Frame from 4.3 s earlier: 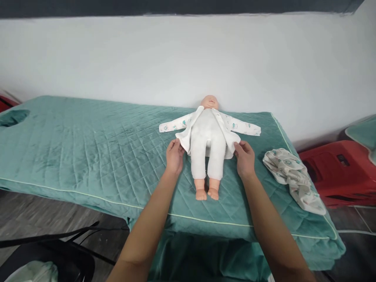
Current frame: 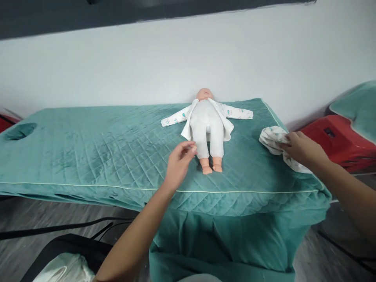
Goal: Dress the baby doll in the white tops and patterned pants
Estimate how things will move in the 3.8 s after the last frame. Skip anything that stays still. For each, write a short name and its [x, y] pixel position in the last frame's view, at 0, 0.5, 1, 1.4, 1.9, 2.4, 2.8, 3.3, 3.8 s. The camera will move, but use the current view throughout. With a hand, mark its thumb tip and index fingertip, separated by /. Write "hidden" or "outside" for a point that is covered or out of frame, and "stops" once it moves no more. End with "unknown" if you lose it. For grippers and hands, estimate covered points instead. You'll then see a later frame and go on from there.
patterned white baby pants: [282, 146] [264, 129] [229, 124] [189, 143] [204, 139] [199, 169] [202, 159] [209, 164] [218, 169]
left hand: [196, 148]/[196, 144] [237, 155]/[235, 136] [221, 112]/[225, 113] [167, 73]/[184, 104] [179, 107]/[180, 109] unknown
right hand: [279, 142]/[284, 139] [276, 110]/[273, 109] [273, 78]/[272, 37] [233, 108]/[236, 105] unknown

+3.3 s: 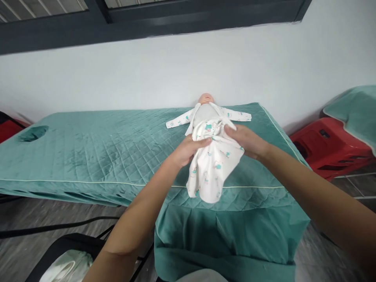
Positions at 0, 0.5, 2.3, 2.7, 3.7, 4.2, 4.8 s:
patterned white baby pants: [213, 157] [221, 161] [217, 158] [215, 150] [208, 143] [209, 139] [209, 140]
left hand: [214, 142]/[216, 135] [221, 158]/[223, 147] [224, 139]/[221, 136] [219, 129]/[218, 127] [206, 124]/[205, 127] [207, 128]/[206, 131] [209, 132]/[208, 134]
right hand: [220, 131]/[215, 137] [226, 137]/[221, 133] [230, 144]/[229, 139] [227, 135]/[226, 133] [203, 132]/[207, 128] [211, 120]/[216, 124] [207, 122]/[209, 125]

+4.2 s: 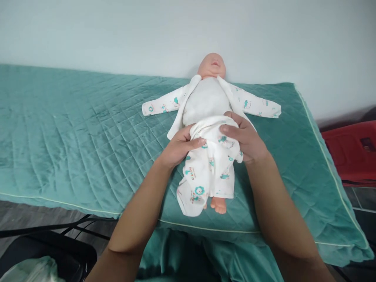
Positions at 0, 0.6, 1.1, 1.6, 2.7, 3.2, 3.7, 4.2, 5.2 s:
patterned white baby pants: [209, 162] [209, 163] [203, 161] [211, 186] [208, 187] [208, 188] [202, 171] [203, 180] [204, 170]
left hand: [207, 140]/[206, 137] [211, 150]/[208, 145] [196, 131]/[201, 133] [196, 203]/[205, 194] [182, 190]/[181, 192] [179, 148]/[180, 148] [179, 138]/[180, 136] [180, 176]/[184, 181] [192, 120]/[194, 118]
right hand: [218, 128]/[226, 132] [209, 127]/[212, 130] [199, 142]/[196, 136] [204, 158]/[203, 157] [203, 168]/[206, 165] [196, 178]/[203, 165] [203, 153]/[203, 152] [201, 160]/[201, 154] [206, 136]/[209, 138]

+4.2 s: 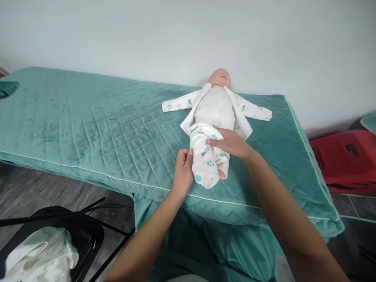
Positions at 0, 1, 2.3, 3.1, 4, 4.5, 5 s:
patterned white baby pants: [207, 156] [209, 148] [211, 140] [213, 142] [212, 140] [212, 141] [209, 140]
left hand: [192, 149]/[193, 157] [202, 111]/[203, 111] [196, 111]/[192, 115] [195, 122]/[195, 119] unknown
right hand: [207, 140]/[207, 139] [212, 122]/[214, 126] [232, 111]/[237, 109] [229, 126]/[234, 121] [228, 115]/[232, 115] [231, 120]/[236, 118] [225, 115]/[229, 111]

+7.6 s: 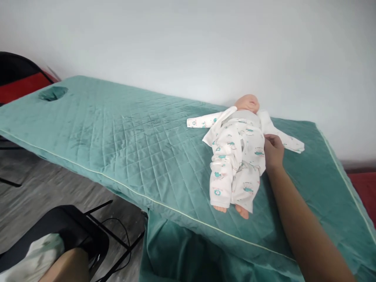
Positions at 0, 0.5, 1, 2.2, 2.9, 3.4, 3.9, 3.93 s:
right hand: [262, 139]/[265, 138] [263, 139]/[265, 138] [265, 138]/[265, 137] [259, 136]/[262, 137] [267, 133]/[267, 141] [262, 137]/[266, 144] [262, 141]/[266, 141] [262, 141]/[265, 141]

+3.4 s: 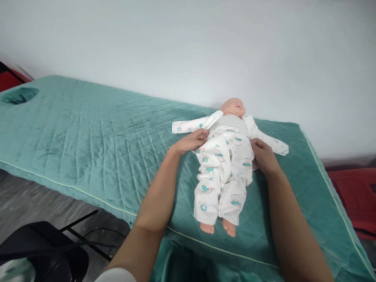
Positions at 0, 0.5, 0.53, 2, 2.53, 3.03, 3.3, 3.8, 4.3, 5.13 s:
patterned white baby pants: [224, 171] [223, 169] [223, 170] [225, 171] [227, 171] [229, 167] [229, 165] [230, 165] [228, 168] [226, 168]
baby doll: [227, 150] [227, 150] [227, 150] [228, 149] [230, 148] [232, 145] [231, 144] [232, 144] [230, 146] [230, 147]
left hand: [208, 143]/[210, 138] [208, 137]/[205, 136] [208, 137]/[206, 137] [206, 146]/[216, 144] [207, 148]/[215, 146] [217, 144]/[222, 137] [217, 145]/[221, 141] [217, 145]/[223, 137] [214, 144]/[218, 140] [215, 126]/[216, 124]
right hand: [246, 142]/[251, 149] [248, 145]/[251, 145] [248, 145]/[251, 145] [244, 151]/[247, 148] [241, 148]/[247, 145] [243, 146]/[248, 143] [243, 145]/[247, 146] [241, 147]/[242, 142] [245, 145]/[245, 144] [254, 137]/[256, 136]

